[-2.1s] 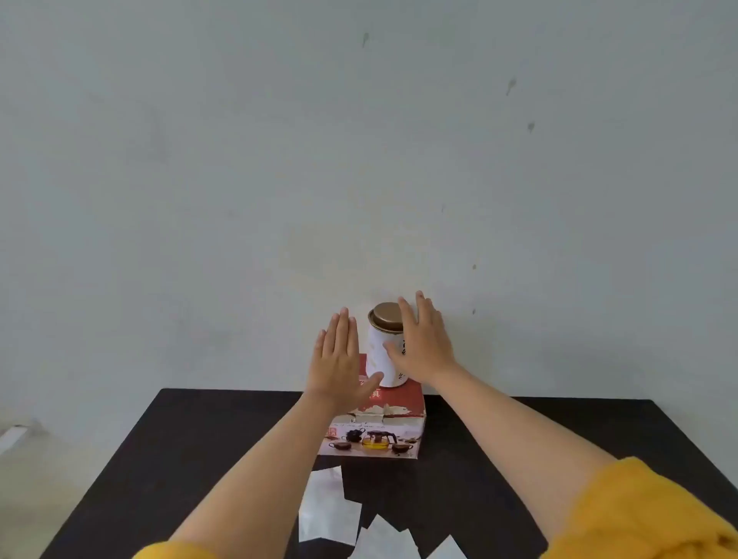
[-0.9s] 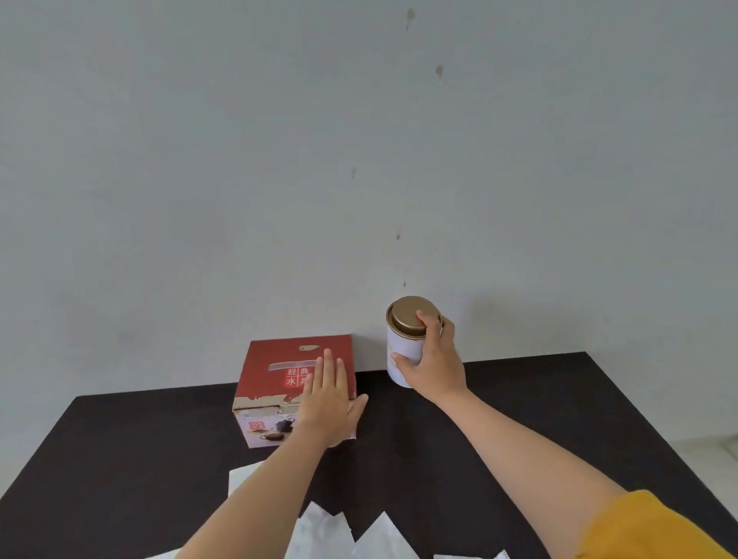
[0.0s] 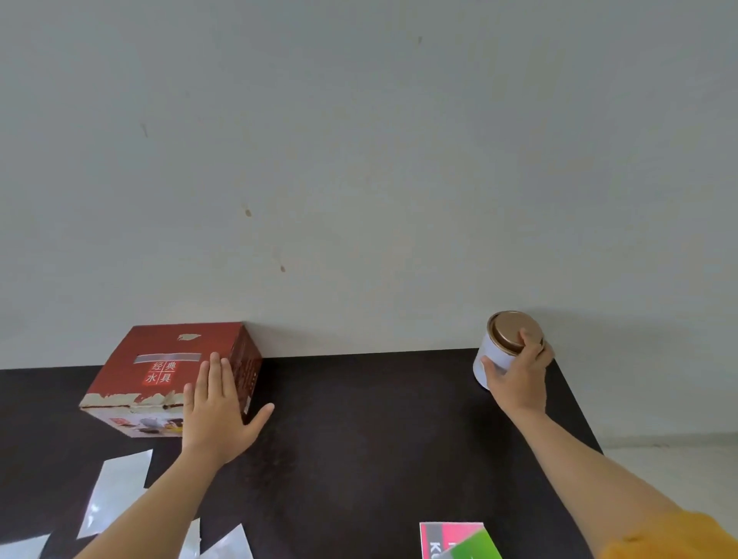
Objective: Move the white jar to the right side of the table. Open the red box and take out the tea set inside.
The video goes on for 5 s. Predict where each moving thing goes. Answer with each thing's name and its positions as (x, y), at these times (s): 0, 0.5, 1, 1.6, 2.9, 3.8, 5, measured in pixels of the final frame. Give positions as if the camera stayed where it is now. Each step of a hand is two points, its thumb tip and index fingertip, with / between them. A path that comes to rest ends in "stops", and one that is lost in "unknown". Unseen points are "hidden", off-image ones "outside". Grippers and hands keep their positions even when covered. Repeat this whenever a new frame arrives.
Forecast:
red cardboard box: (171, 378) (171, 378) (171, 378) (171, 378) (167, 383) (141, 440) (158, 423)
left hand: (271, 401)/(223, 364) (272, 404)/(223, 364) (259, 390)/(225, 356) (130, 417)/(115, 361) (141, 409)/(92, 376) (88, 483)/(40, 443) (109, 383)/(116, 346)
right hand: (482, 362)/(521, 332) (489, 361)/(532, 322) (430, 375)/(475, 332) (154, 419)/(170, 371) (152, 435)/(170, 400) (133, 503)/(188, 439) (117, 408)/(151, 363)

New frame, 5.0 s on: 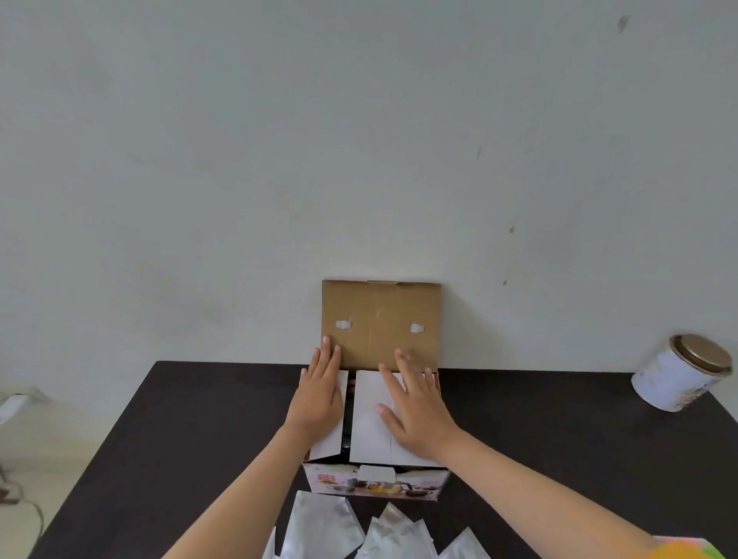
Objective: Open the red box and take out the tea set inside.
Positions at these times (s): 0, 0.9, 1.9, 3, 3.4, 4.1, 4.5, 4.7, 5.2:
round bamboo coaster stack: hidden (407, 436) (407, 436) (407, 436) (402, 436) (475, 436) (561, 468) (579, 461) (588, 390)
left hand: (334, 378)/(336, 343) (335, 379)/(333, 342) (352, 384)/(334, 346) (351, 419)/(316, 376) (349, 423)/(317, 374) (408, 435)/(364, 390) (448, 452)/(363, 400) (444, 451)/(363, 410) (435, 446)/(361, 410)
right hand: (376, 401)/(380, 362) (409, 364)/(409, 369) (394, 425)/(419, 407) (379, 449)/(412, 391) (381, 459)/(403, 401) (441, 435)/(476, 389) (521, 478)/(551, 432) (542, 474)/(565, 431) (553, 402)/(580, 380)

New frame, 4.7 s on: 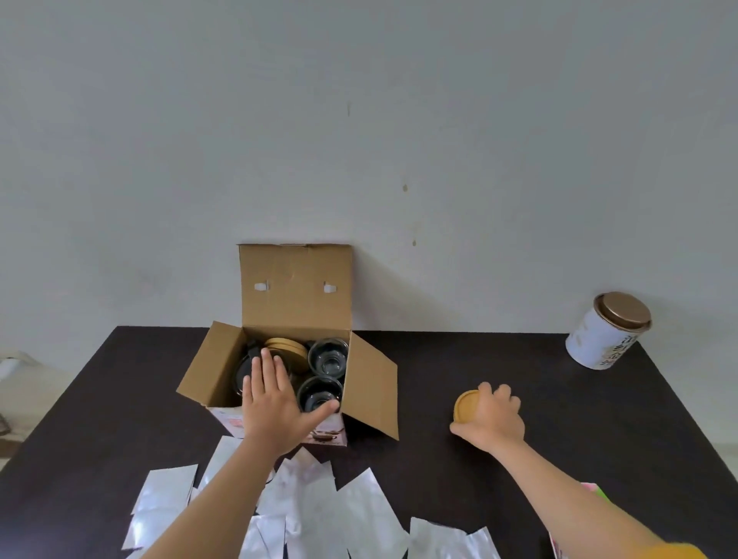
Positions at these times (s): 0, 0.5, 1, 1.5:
round bamboo coaster stack: (474, 410) (505, 348) (507, 340) (500, 348)
right hand: (448, 424)/(480, 387) (479, 361)/(511, 340) (470, 345)/(510, 320) (353, 359)/(360, 336)

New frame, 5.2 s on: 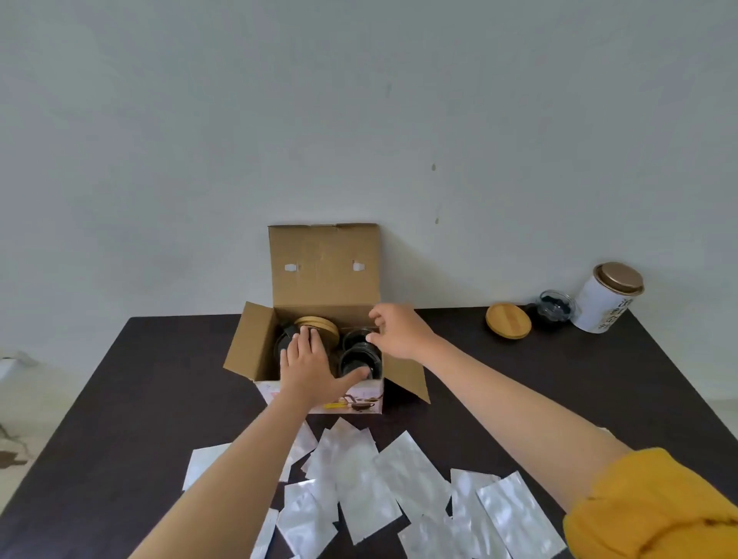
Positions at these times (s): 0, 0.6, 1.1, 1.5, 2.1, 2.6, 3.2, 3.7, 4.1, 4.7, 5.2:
glass teacup with black holder: (360, 363) (352, 361) (385, 318) (504, 351) (568, 367) (557, 339) (562, 331) (567, 336) stops
left hand: (369, 366)/(313, 326) (336, 380)/(296, 330) (337, 378)/(295, 333) (393, 364)/(318, 335) (397, 363)/(321, 340) (394, 364)/(321, 341) (394, 364)/(321, 338) (385, 362)/(322, 338) (338, 368)/(309, 328) (335, 378)/(309, 326) (336, 379)/(309, 326)
right hand: (367, 337)/(371, 313) (336, 370)/(355, 359) (370, 323)/(390, 307) (492, 357)/(506, 341) (560, 360)/(583, 346) (550, 331)/(570, 330) (544, 333)/(572, 317) (431, 332)/(443, 315) (346, 338)/(355, 322) (343, 348)/(348, 342) (345, 348)/(345, 342)

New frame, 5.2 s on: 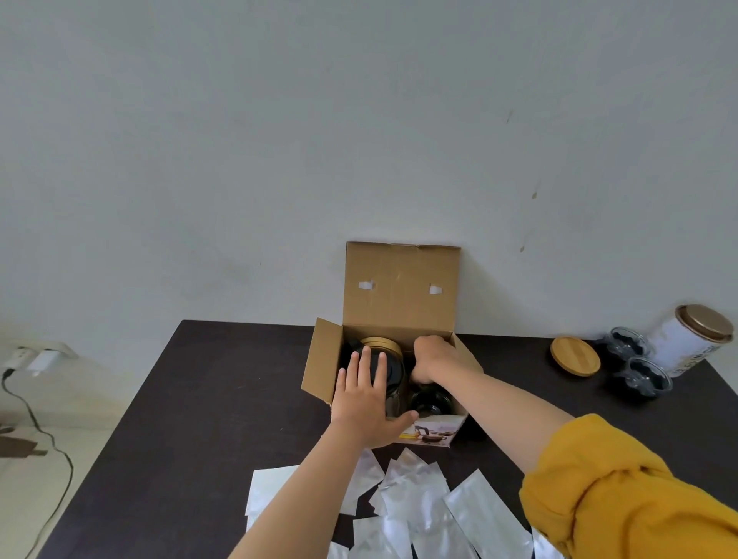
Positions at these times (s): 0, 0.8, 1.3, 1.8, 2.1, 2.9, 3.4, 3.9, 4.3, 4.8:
glass teacup with black holder: (420, 372) (455, 349) (597, 410) (659, 431) (654, 419) (663, 416) stops
left hand: (415, 410)/(384, 350) (425, 407)/(383, 349) (472, 405)/(378, 353) (464, 404)/(380, 353) (461, 404)/(380, 351) (467, 414)/(382, 352) (414, 407)/(385, 357) (402, 431)/(382, 355) stops
right hand: (417, 375)/(418, 369) (449, 360)/(470, 339) (605, 428)/(601, 400) (676, 449)/(660, 406) (671, 436)/(661, 389) (569, 405)/(568, 359) (427, 384)/(430, 361) (418, 412)/(421, 405) (420, 408)/(423, 395) (414, 406)/(418, 396)

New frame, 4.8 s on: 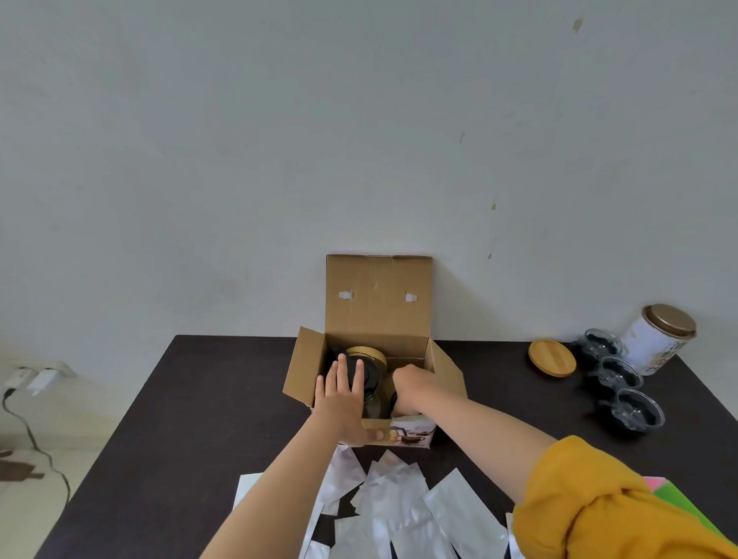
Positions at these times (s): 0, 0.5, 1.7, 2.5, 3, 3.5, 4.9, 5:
glass teacup with black holder: (397, 403) (416, 360) (680, 381) (672, 393) stops
round bamboo coaster stack: (367, 356) (367, 356) (367, 356) (367, 356) (367, 356) (367, 356) (381, 336) (401, 332)
left hand: (383, 431)/(361, 358) (386, 432)/(360, 358) (439, 380)/(385, 363) (437, 381)/(387, 364) (443, 382)/(385, 365) (373, 399)/(356, 359) (367, 423)/(346, 357) (367, 423)/(345, 357)
right hand: (392, 407)/(396, 397) (409, 372)/(420, 341) (666, 384)/(687, 362) (653, 391)/(669, 374) (542, 385)/(554, 363) (394, 360)/(405, 346) (381, 324)/(402, 334) (407, 326)/(421, 332)

